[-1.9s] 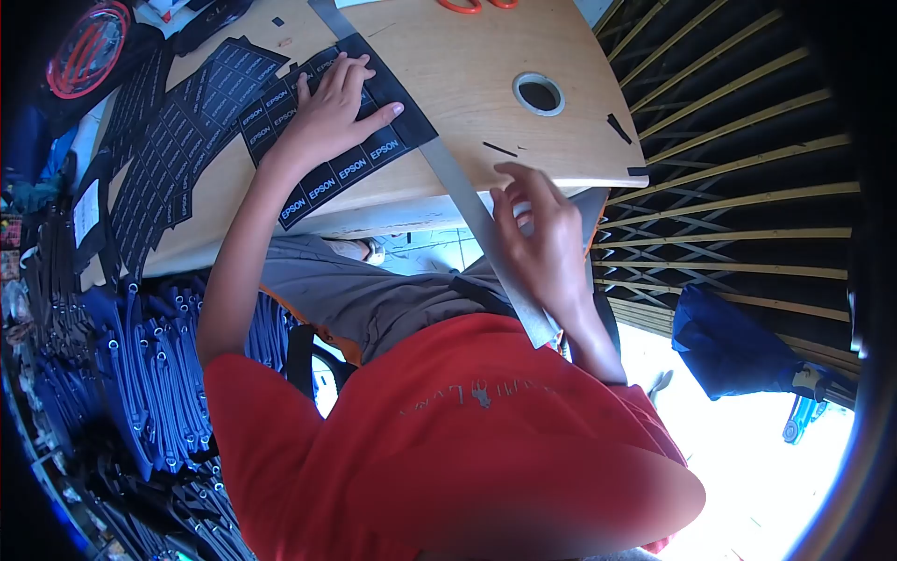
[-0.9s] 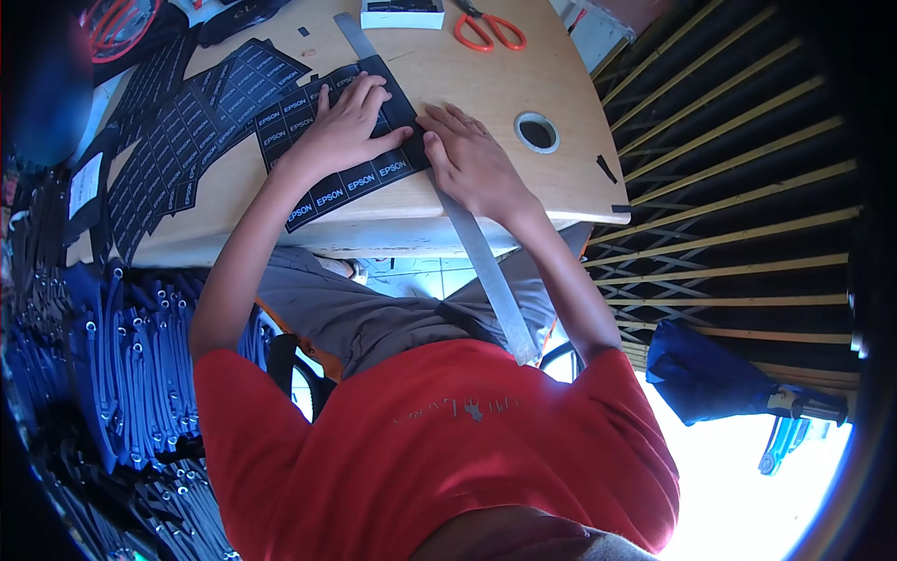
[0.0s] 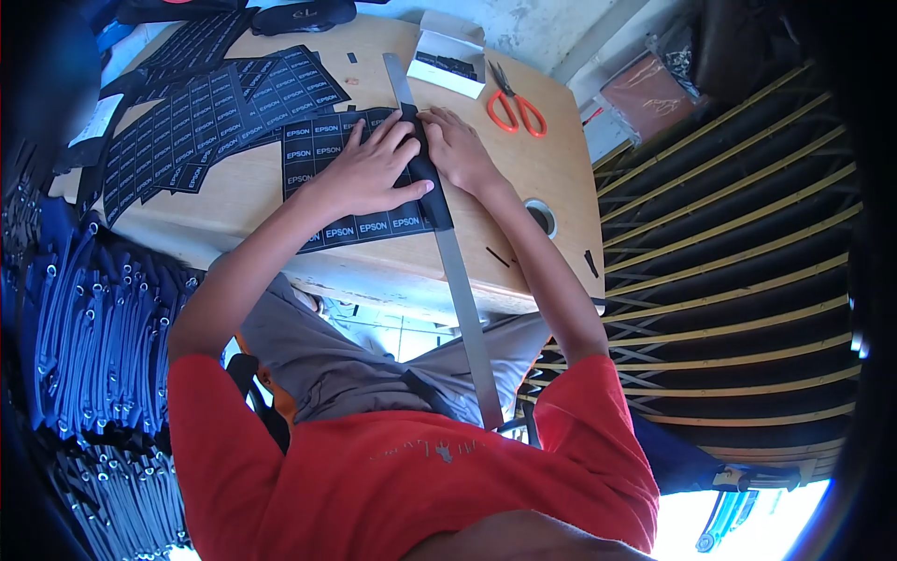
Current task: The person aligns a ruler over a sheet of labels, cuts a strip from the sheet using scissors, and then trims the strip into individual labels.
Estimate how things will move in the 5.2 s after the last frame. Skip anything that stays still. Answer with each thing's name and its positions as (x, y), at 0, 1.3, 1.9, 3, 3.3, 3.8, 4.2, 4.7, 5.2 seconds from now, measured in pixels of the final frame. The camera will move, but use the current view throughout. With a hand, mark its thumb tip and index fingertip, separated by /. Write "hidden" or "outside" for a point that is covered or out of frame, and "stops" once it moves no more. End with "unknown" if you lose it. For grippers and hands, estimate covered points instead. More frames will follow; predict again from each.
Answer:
long steel ruler: (446, 241) (446, 241) (446, 241) (457, 277) (458, 283) stops
left hand: (426, 185)/(408, 147) (387, 127)/(394, 112) (384, 145)/(390, 110) (397, 155)/(392, 110) (383, 128)/(391, 109) (381, 125)/(392, 110) (379, 122)/(389, 107) (389, 126)/(390, 106) (410, 161)/(384, 104)
right hand: (431, 126)/(422, 115) (410, 140)/(414, 112) (405, 149)/(413, 117) (426, 220)/(436, 193) (436, 230)/(441, 217) (439, 231)/(438, 218) (438, 241)/(439, 227) (440, 247)/(438, 228) (446, 247)/(441, 229)

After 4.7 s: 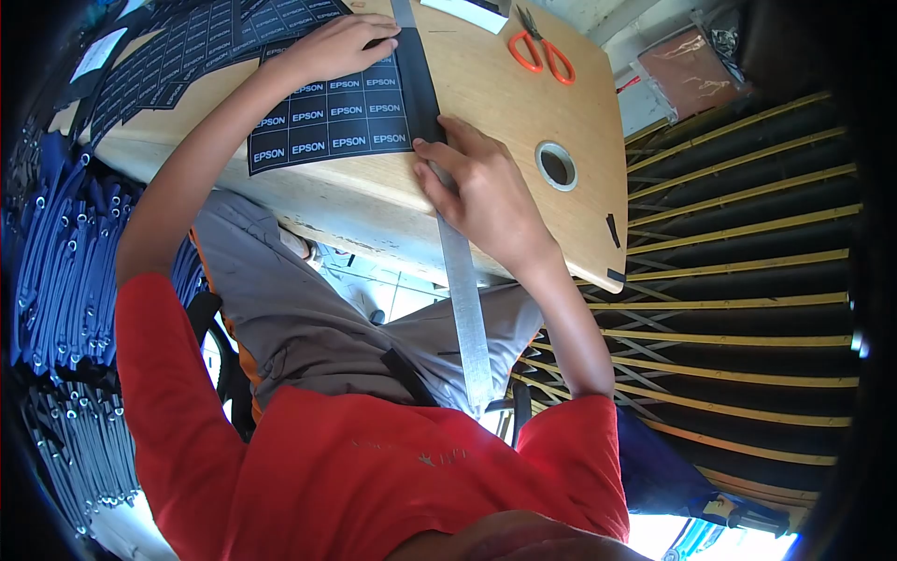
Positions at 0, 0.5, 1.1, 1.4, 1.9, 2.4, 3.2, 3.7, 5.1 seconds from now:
long steel ruler: (448, 224) (449, 225) (450, 225) (451, 226) (450, 223) (447, 181) (443, 197) (445, 197) (441, 180)
left hand: (390, 44)/(395, 28) (409, 82)/(388, 25) (415, 79)/(412, 66) (415, 99)/(400, 62) (417, 106)/(391, 53) (418, 113)/(390, 52) (416, 128)/(391, 58) (418, 129)/(394, 57) (417, 129)/(393, 49)
right hand: (427, 170)/(428, 149) (435, 170)/(431, 150) (431, 173)/(430, 148) (433, 173)/(429, 147) (432, 170)/(430, 151) (485, 248)/(517, 213) (469, 306)/(448, 291) (478, 302)/(457, 292) (418, 47)/(416, 31)

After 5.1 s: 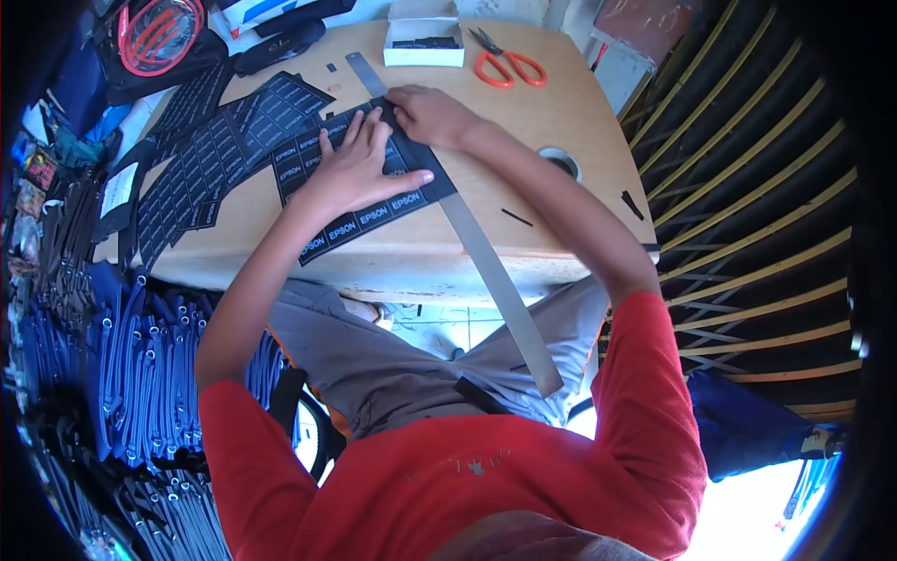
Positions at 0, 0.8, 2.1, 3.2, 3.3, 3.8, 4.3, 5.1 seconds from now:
left hand: (424, 183)/(378, 120) (425, 184)/(375, 121) (407, 178)/(419, 167) (406, 140)/(403, 131) (403, 135)/(393, 125) (403, 140)/(377, 109) (408, 153)/(370, 107) (407, 177)/(370, 111)

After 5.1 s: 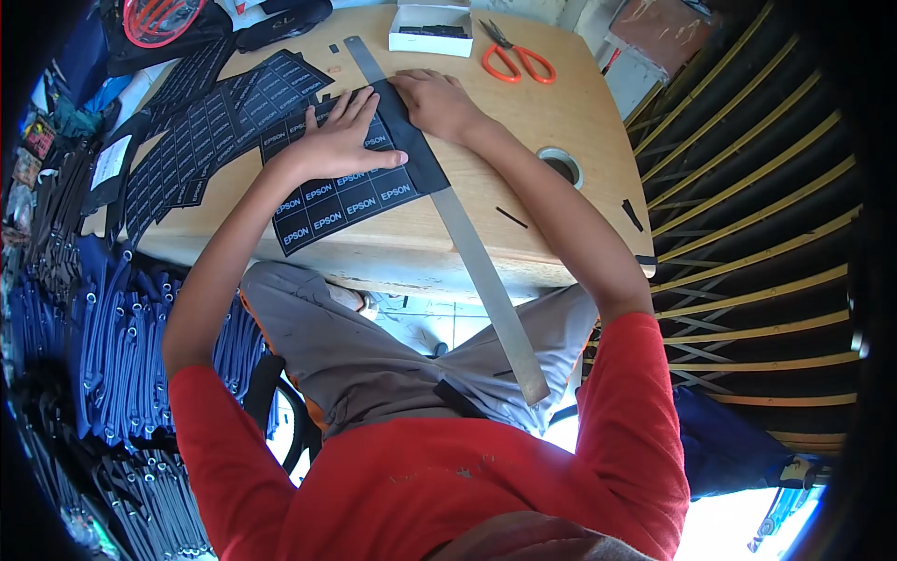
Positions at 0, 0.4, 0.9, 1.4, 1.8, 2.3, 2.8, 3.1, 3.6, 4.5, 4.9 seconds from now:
right hand: (409, 103)/(393, 79) (414, 106)/(395, 81) (428, 115)/(403, 94) (451, 146)/(421, 124) (470, 178)/(439, 152) (488, 210)/(456, 182) (485, 209)/(464, 187) (479, 199)/(461, 178) (463, 232)/(439, 185) (418, 136)/(403, 105) (395, 93)/(384, 76)

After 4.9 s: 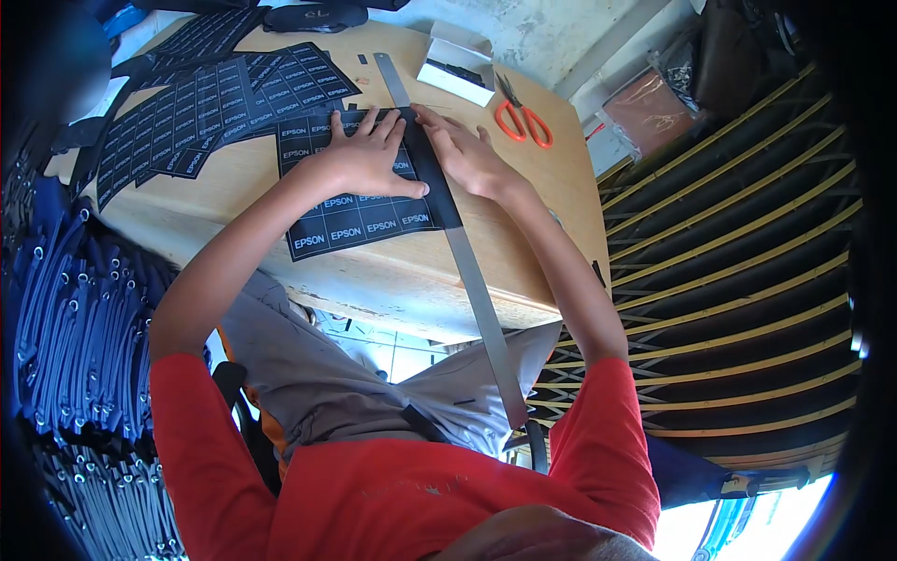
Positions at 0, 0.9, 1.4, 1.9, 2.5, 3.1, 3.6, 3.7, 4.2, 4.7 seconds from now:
long steel ruler: (457, 241) (457, 241) (457, 241) (457, 241) (457, 241) (457, 241) (460, 219) (473, 236) (589, 235) (582, 264)
black EPSON label sheet: (363, 182) (365, 182) (364, 183) (367, 186) (373, 190) (375, 185) (376, 182) stops
right hand: (436, 127)/(421, 105) (426, 115)/(416, 91) (427, 119)/(419, 92) (446, 156)/(433, 124) (470, 239)/(450, 196) (478, 325)/(467, 270) (511, 355)/(515, 308) (520, 380)/(529, 335) (569, 399)/(581, 367) (575, 335)/(570, 305)

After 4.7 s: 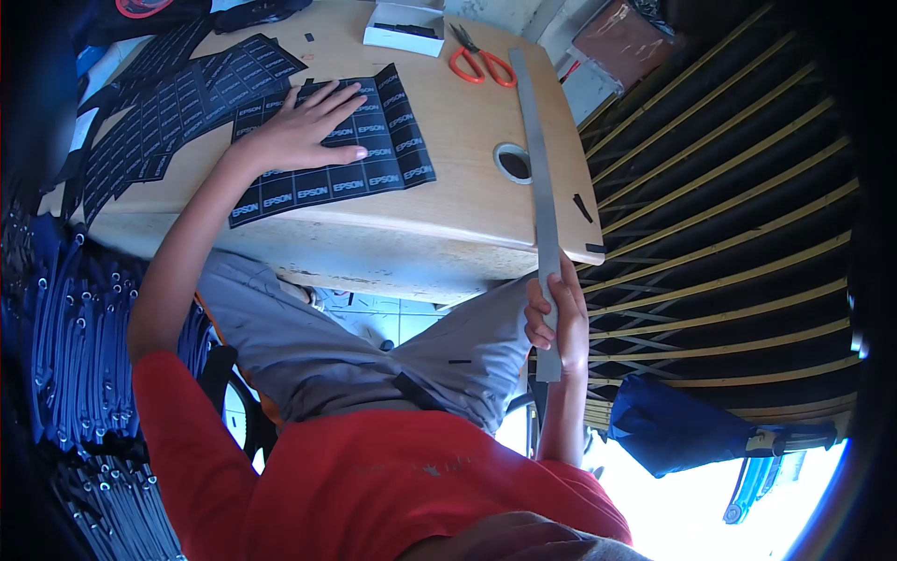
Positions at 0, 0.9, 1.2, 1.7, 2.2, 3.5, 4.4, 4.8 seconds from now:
black EPSON label sheet: (332, 147) (325, 141) (325, 141) (323, 144) (343, 148) (397, 157) (399, 154) (395, 149)
orange-handled scissors: (476, 58) (476, 58) (468, 51) (463, 54) (477, 85) (539, 332) (498, 333) (485, 348)
left hand: (362, 160)/(355, 97) (318, 208)/(345, 140) (332, 182)/(316, 133) (379, 197)/(350, 150) (383, 233)/(366, 169) (447, 216)/(435, 182) (488, 205)/(534, 201) (453, 171)/(479, 173)
right hand: (556, 273)/(548, 242) (502, 75)/(502, 68) (462, 52)/(464, 52) (460, 60)/(466, 57) (489, 120)/(494, 106) (485, 370)/(507, 326) (457, 370)/(472, 321) (448, 382)/(460, 331)

